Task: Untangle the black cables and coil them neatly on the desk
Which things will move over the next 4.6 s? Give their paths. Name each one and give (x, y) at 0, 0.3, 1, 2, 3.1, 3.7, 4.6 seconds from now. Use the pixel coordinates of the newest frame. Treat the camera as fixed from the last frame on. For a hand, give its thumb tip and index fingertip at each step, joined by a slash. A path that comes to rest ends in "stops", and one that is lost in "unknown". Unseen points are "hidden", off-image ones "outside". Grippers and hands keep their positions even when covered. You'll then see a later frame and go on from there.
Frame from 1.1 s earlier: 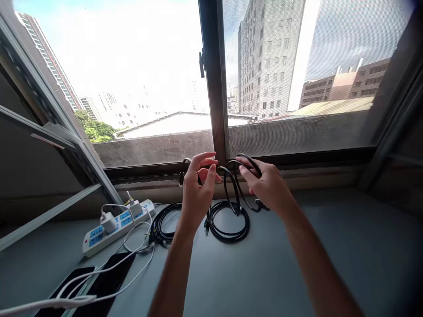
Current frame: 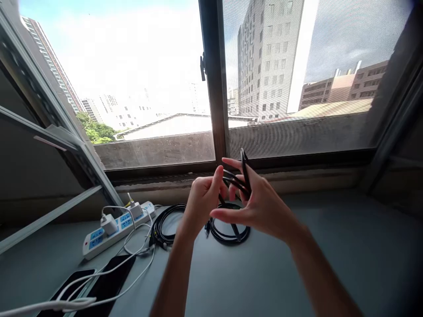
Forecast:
black HDMI cable: (235, 185) (231, 187) (228, 187) (213, 183) (204, 180) (201, 178) (211, 196)
left hand: (224, 168)/(222, 199) (226, 171)/(228, 181) (214, 167)/(211, 189) (198, 171)/(193, 183) (189, 171)/(176, 186) (183, 168)/(176, 184) (196, 174)/(191, 185)
right hand: (212, 210)/(224, 160) (232, 200)/(219, 178) (235, 182)/(223, 169) (231, 178)/(231, 166) (239, 169)/(232, 155) (229, 167)/(217, 165) (212, 192)/(218, 208)

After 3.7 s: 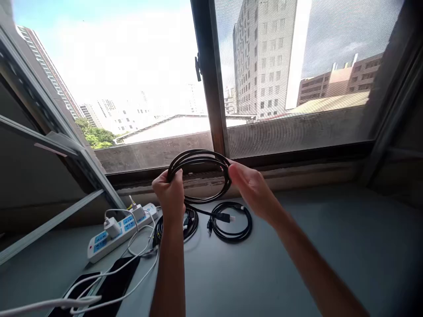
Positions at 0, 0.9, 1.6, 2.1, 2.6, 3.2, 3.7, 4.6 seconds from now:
black HDMI cable: (200, 177) (207, 196) (224, 202) (230, 201) (234, 219) (232, 219) (233, 219) (236, 218)
left hand: (182, 168)/(176, 184) (195, 173)/(191, 184) (219, 175)/(212, 187) (216, 190)/(216, 190) (223, 210)/(218, 206) (233, 204)/(234, 200) (234, 210)/(238, 207) (234, 202)/(234, 203)
right hand: (227, 165)/(216, 163) (211, 190)/(218, 206) (226, 171)/(224, 172) (247, 195)/(237, 177) (241, 207)/(242, 201) stops

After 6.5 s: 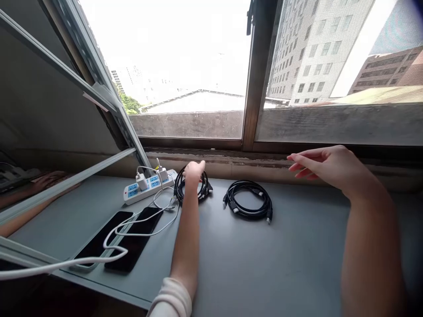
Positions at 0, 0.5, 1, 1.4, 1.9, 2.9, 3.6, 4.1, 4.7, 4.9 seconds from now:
black HDMI cable: (192, 185) (185, 153) (237, 142) (250, 140) (279, 128) (272, 150) (238, 138) (230, 141) (256, 148) (250, 144)
left hand: (204, 163)/(203, 171) (194, 124)/(198, 138) (250, 121)/(255, 132) (259, 126)/(261, 138) (206, 113)/(224, 133) (258, 130)/(247, 136) (239, 122)/(235, 119) (222, 110)/(221, 109) (193, 115)/(212, 146) (204, 112)/(219, 153)
right hand: (290, 158)/(289, 161) (260, 158)/(260, 167) (251, 159)/(248, 180) (264, 169)/(259, 177) (352, 113)/(315, 121) (252, 161)/(246, 139) (308, 161)/(296, 159) (265, 162)/(260, 169) (314, 136)/(312, 126) (288, 140)/(280, 134)

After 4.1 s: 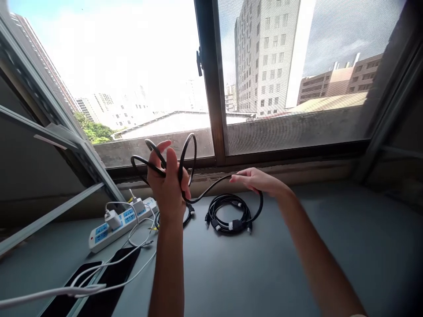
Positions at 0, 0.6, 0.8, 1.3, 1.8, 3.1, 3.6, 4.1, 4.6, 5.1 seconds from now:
black HDMI cable: (186, 172) (209, 174) (204, 171) (220, 175) (238, 176) (221, 162) (222, 164) (226, 170) (224, 178) (224, 199)
left hand: (174, 148)/(176, 145) (154, 152)/(178, 175) (161, 150)/(183, 181) (204, 155)/(212, 195) (231, 177)/(221, 170) (207, 163)/(192, 188) (200, 162)/(192, 185) (211, 165)/(202, 182) (217, 169)/(203, 181) (218, 191)/(215, 195)
right hand: (231, 179)/(231, 185) (262, 152)/(258, 144) (245, 157)/(238, 153) (230, 157)/(224, 160) (238, 168)/(236, 152) (237, 164)/(236, 160) (231, 168)/(229, 171) (225, 169)/(261, 194) (229, 166)/(229, 148) (240, 188)/(228, 176)

